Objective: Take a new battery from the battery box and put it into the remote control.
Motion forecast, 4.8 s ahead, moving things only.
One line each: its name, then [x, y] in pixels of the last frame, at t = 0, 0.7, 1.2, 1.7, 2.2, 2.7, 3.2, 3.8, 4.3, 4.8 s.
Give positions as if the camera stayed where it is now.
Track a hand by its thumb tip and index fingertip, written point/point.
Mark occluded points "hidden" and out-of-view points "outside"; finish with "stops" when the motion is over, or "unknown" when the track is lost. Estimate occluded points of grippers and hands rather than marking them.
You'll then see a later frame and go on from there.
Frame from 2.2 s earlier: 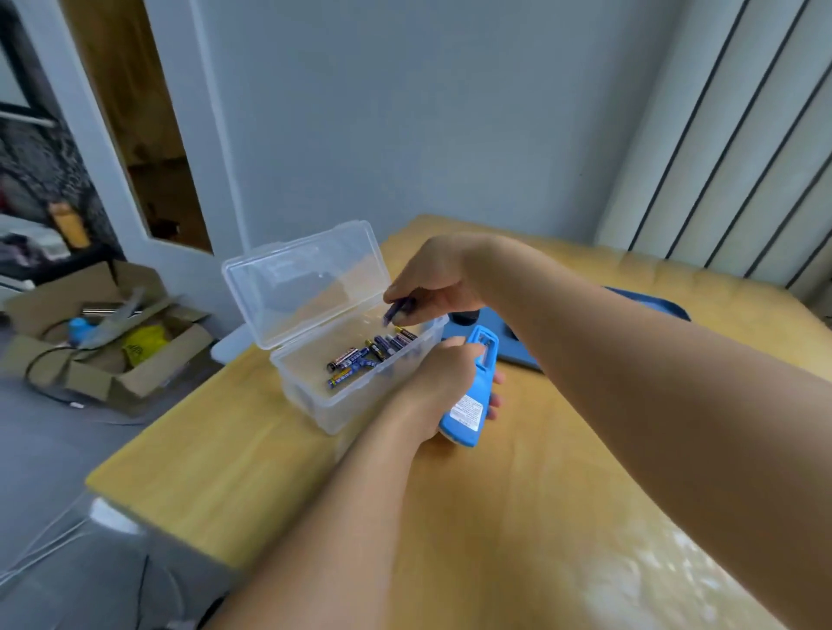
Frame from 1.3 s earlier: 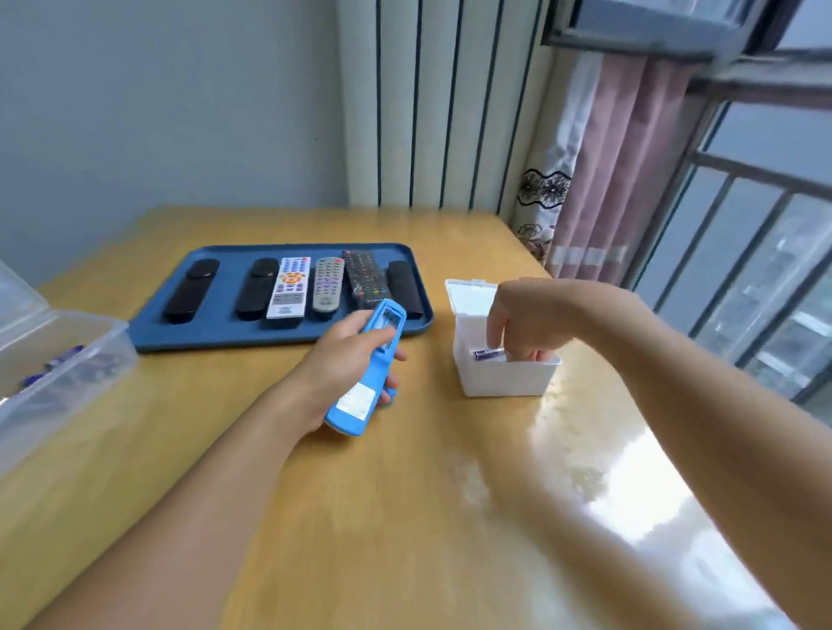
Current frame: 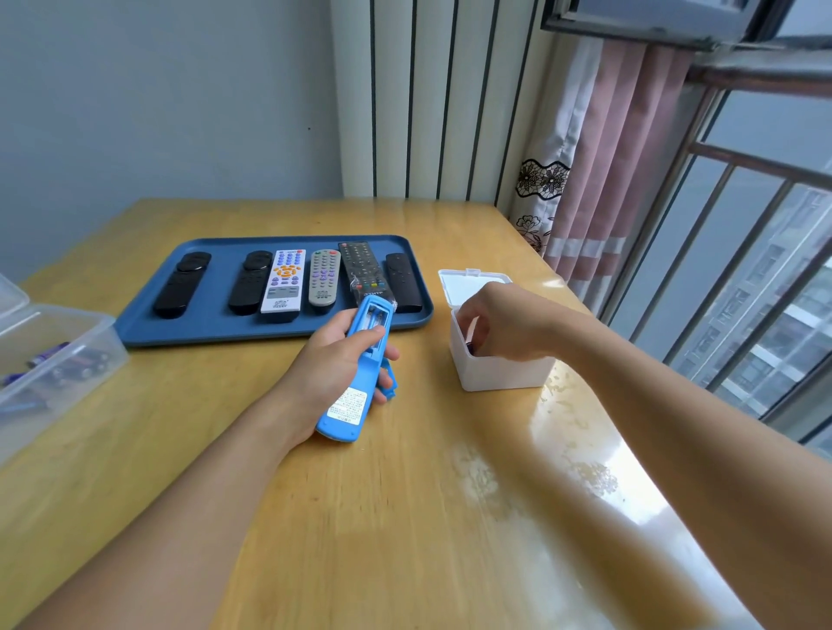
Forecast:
blue remote with white face: [359, 369] [328, 345] [309, 347] [299, 339] [313, 345] [327, 355] [328, 359] [328, 367] [332, 361] [326, 356]
small purple battery: hidden [379, 289] [346, 312] [333, 319] [352, 305] [348, 309] [339, 315] [336, 307] [336, 311] [326, 302]
small purple battery: hidden [385, 311] [367, 330] [362, 356] [364, 348] [366, 325] [357, 335] [360, 340] [371, 326] [357, 336]
left hand: [382, 325]/[389, 319] [327, 287]/[351, 299] [333, 313]/[324, 297] [342, 318]/[317, 288] [352, 318]/[336, 292] [319, 302]/[353, 305] [324, 303]/[358, 311] [339, 307]/[363, 312] [338, 304]/[358, 310] [327, 300]/[351, 308]
right hand: [478, 344]/[458, 345] [379, 293]/[369, 276] [358, 305]/[356, 310] [343, 334]/[341, 338] [355, 320]/[346, 296] [355, 294]/[373, 286] [339, 310]/[352, 302] [346, 304]/[334, 292] [362, 290]/[355, 293] [341, 304]/[345, 298]

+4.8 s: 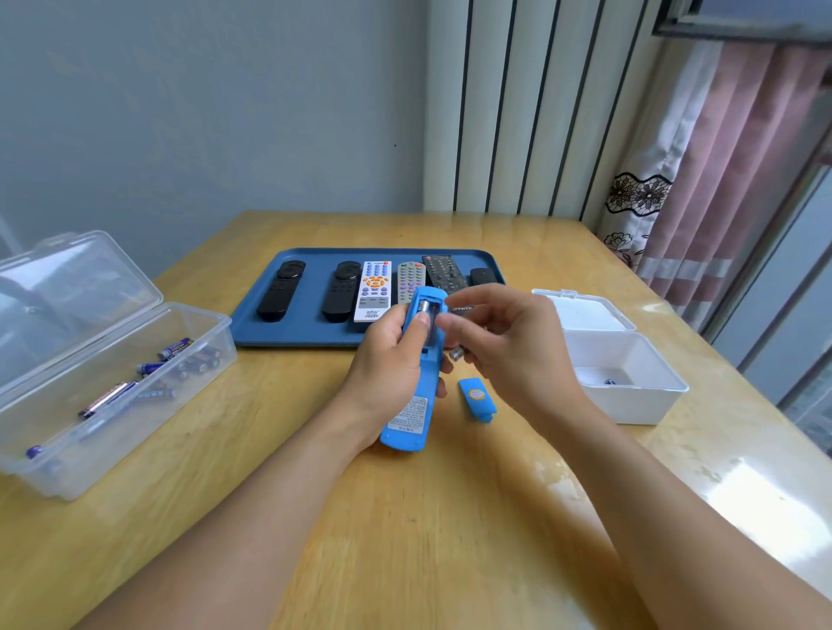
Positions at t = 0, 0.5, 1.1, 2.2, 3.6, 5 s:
small blue battery cover: [477, 399] [477, 399] [477, 399] [477, 399] [477, 389] [431, 325]
small purple battery: [456, 352] [453, 336] [467, 309] [443, 323] [431, 329] hidden
left hand: [426, 314]/[448, 323] [431, 315]/[442, 320] [430, 324]/[448, 329] [424, 320]/[448, 329] [427, 342]/[444, 334] [423, 312]/[450, 299]
right hand: [443, 318]/[446, 312] [458, 327]/[457, 316] [481, 298]/[463, 301] [434, 336]/[440, 314] [457, 416]/[459, 368] [421, 357]/[426, 314]

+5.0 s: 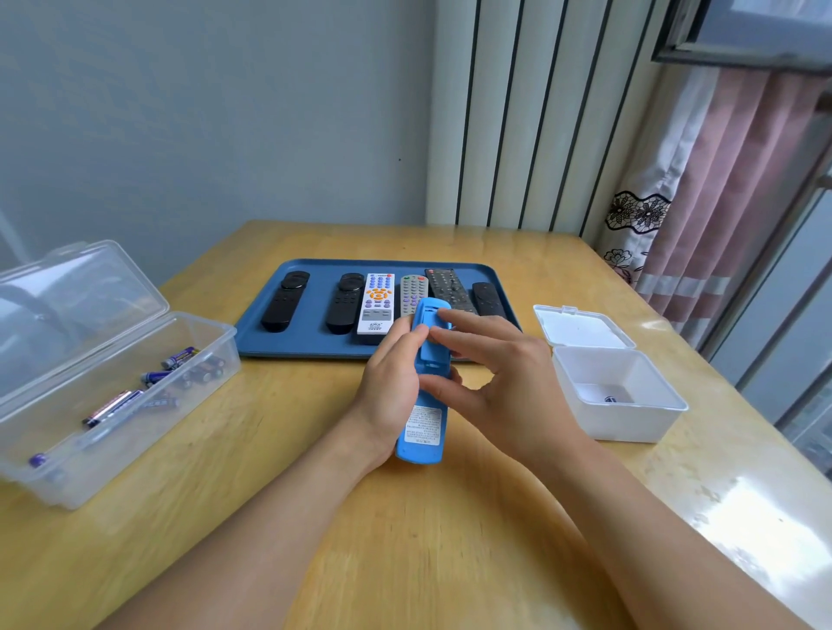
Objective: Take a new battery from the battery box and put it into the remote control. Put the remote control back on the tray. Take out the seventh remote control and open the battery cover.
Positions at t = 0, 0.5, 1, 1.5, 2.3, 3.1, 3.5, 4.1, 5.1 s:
blue remote with white face: [426, 382] [429, 387] [428, 386] [435, 384] [308, 289] [310, 304] stops
slim black remote: [285, 300] [285, 300] [285, 300] [285, 300] [285, 300] [279, 299] [275, 296] [381, 354] [423, 379]
long black battery cover: hidden hidden hidden hidden hidden hidden hidden [385, 336] [428, 365]
left hand: [426, 327]/[453, 315] [430, 326]/[456, 321] [435, 325]/[460, 327] [454, 332]/[469, 334] [297, 336]/[293, 319] [233, 313]/[245, 303] [237, 306]/[249, 302] [371, 324]/[372, 343] [424, 372]/[447, 374]
right hand: [423, 372]/[429, 329] [425, 383]/[434, 343] [431, 370]/[437, 337] [464, 329]/[471, 310] [313, 311]/[306, 299] [259, 336]/[271, 257] [261, 334]/[268, 274] [388, 274]/[328, 345] [429, 330]/[434, 320]

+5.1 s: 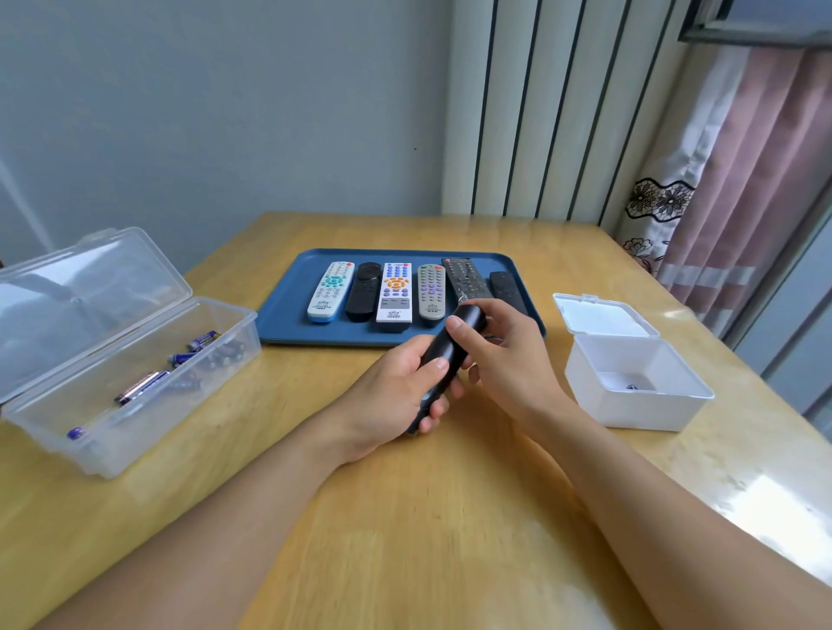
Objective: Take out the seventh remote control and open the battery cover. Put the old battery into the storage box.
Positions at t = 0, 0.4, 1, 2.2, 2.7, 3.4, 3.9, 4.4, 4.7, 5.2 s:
slim black remote: [442, 366] [444, 362] [407, 351] [425, 375] [412, 367] [183, 343] [371, 359] [414, 368] stops
long black battery cover: [449, 352] [453, 347] [464, 368] [461, 417] stops
small purple battery: hidden hidden [417, 308] [444, 326] [453, 323] hidden hidden hidden hidden hidden
small purple battery: hidden hidden [426, 310] hidden [435, 319] [118, 293] [390, 316] [442, 332] [440, 342] [442, 341]
left hand: [445, 358]/[468, 361] [448, 350]/[469, 357] [401, 320]/[426, 332] [443, 342]/[443, 366] [425, 326]/[430, 344] [124, 317]/[159, 328] [369, 322]/[395, 326] [422, 331]/[445, 353] [421, 341]/[442, 363] [419, 342]/[432, 372]
right hand: [450, 317]/[455, 308] [451, 317]/[460, 301] [471, 313]/[468, 327] [459, 306]/[459, 315] [466, 307]/[471, 306] [222, 294]/[233, 293] [388, 344]/[389, 300] [438, 341]/[451, 326] [434, 347]/[448, 337] [436, 354]/[450, 351]

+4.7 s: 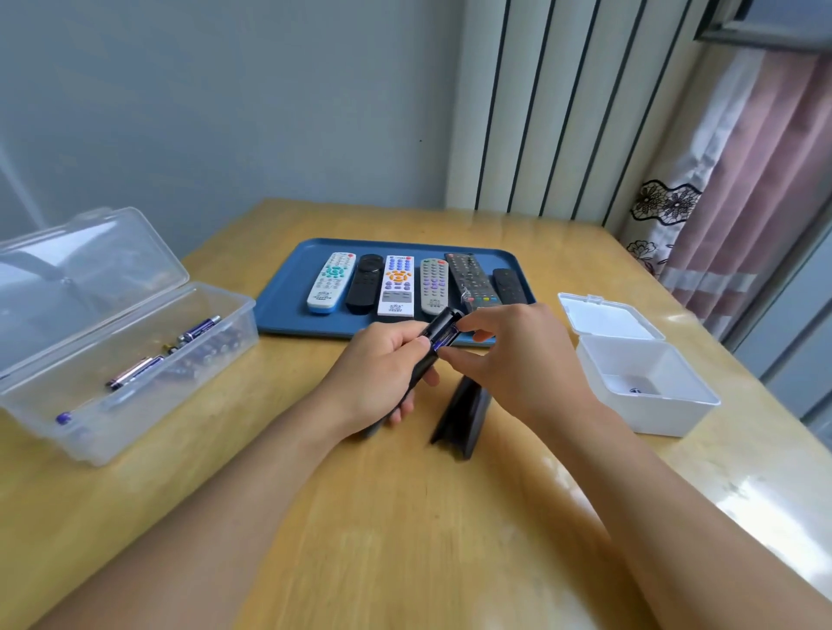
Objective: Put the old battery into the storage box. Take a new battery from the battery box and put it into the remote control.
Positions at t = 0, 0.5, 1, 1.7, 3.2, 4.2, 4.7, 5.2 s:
slim black remote: [416, 368] [421, 363] [420, 354] [403, 370] [542, 367] [564, 396] [458, 323] [414, 334]
small purple battery: [443, 338] [445, 337] [441, 332] [425, 345] hidden hidden hidden hidden
left hand: [423, 336]/[444, 360] [421, 337]/[434, 368] [418, 326]/[427, 354] [409, 332]/[422, 352] [596, 361]/[558, 357] [608, 367]/[584, 370] [499, 283]/[494, 284] [449, 325]/[438, 309]
right hand: [437, 344]/[451, 333] [438, 350]/[453, 347] [438, 341]/[445, 331] [421, 349]/[417, 363] [635, 390]/[632, 375] [607, 389]/[604, 406] [490, 274]/[492, 311] [482, 296]/[469, 315]

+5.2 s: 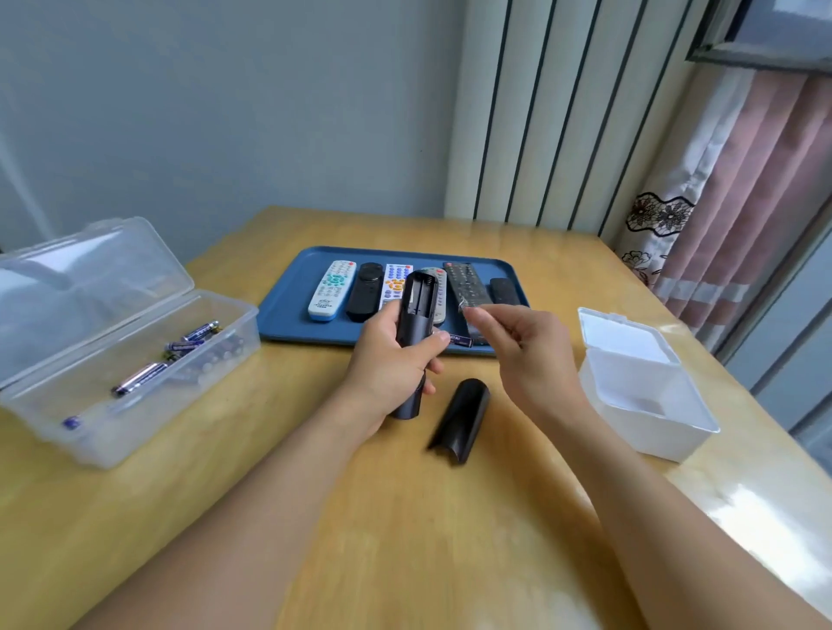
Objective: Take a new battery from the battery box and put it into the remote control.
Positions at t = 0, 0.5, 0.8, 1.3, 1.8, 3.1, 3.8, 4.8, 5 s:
slim black remote: [412, 343] [438, 351] [447, 356] [448, 364] [445, 361] [407, 337] [431, 347] [437, 351] [439, 354]
small purple battery: [469, 313] [457, 310] [461, 309] [459, 321] [460, 310] [407, 283] [437, 293] [443, 297] [449, 297]
small purple battery: [462, 340] [483, 366] [494, 376] [494, 382] [483, 361] [452, 328] [456, 318] [454, 301] [461, 300]
left hand: [446, 334]/[436, 319] [470, 349]/[466, 324] [482, 359]/[474, 330] [484, 365]/[471, 343] [487, 360]/[477, 343] [461, 333]/[437, 310] [438, 311]/[441, 331] [452, 310]/[468, 324] [456, 310]/[473, 329]
right hand: [479, 307]/[466, 324] [471, 303]/[474, 298] [472, 298]/[489, 288] [459, 313]/[469, 296] [460, 309]/[479, 273] [449, 351]/[449, 320] [458, 321]/[455, 317] [457, 319]/[465, 300] [457, 320]/[473, 274]

